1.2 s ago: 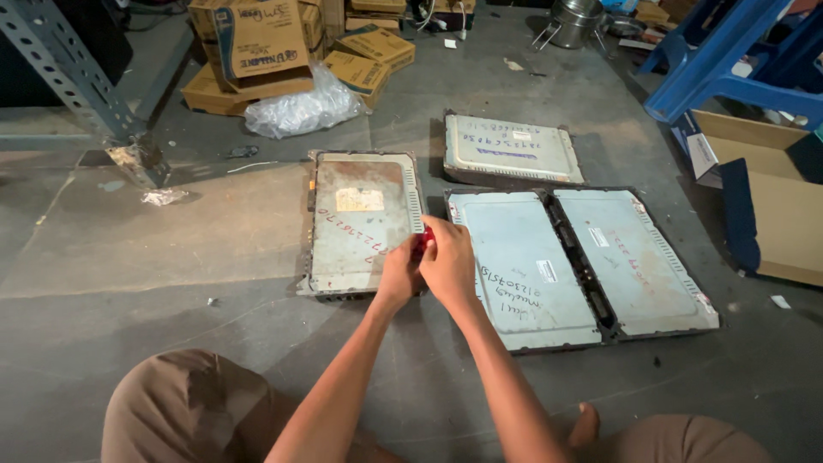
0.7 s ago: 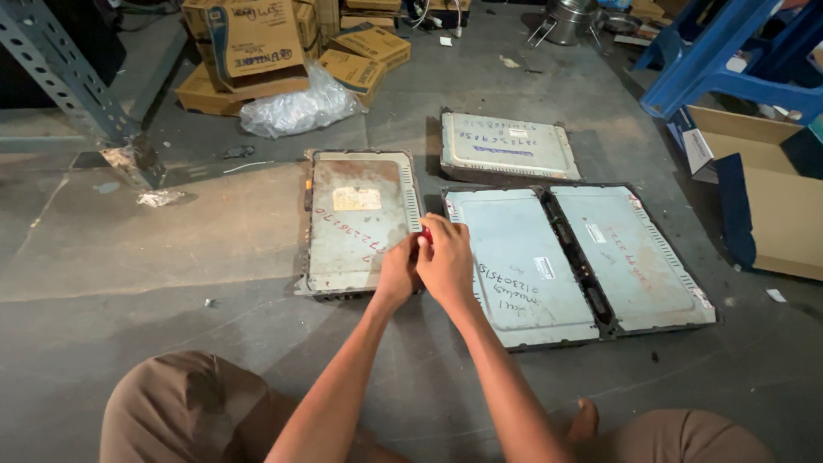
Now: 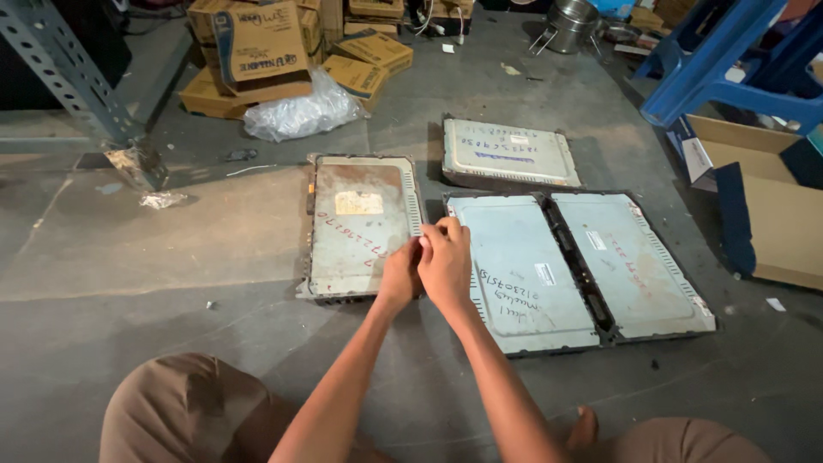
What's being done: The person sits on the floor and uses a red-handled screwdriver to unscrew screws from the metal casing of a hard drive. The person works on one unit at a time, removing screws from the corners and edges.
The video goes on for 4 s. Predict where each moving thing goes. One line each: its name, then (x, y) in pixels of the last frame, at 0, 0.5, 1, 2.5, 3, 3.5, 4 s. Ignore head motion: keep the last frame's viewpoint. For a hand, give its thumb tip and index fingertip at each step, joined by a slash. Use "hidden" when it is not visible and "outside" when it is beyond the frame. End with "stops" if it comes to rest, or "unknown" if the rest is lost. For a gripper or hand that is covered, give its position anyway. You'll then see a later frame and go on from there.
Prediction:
right hand: (426, 243)/(421, 231) (426, 239)/(428, 225) (428, 243)/(423, 226) (426, 244)/(422, 225) (455, 268)/(451, 244) (440, 275)/(437, 269) (431, 236)/(433, 226)

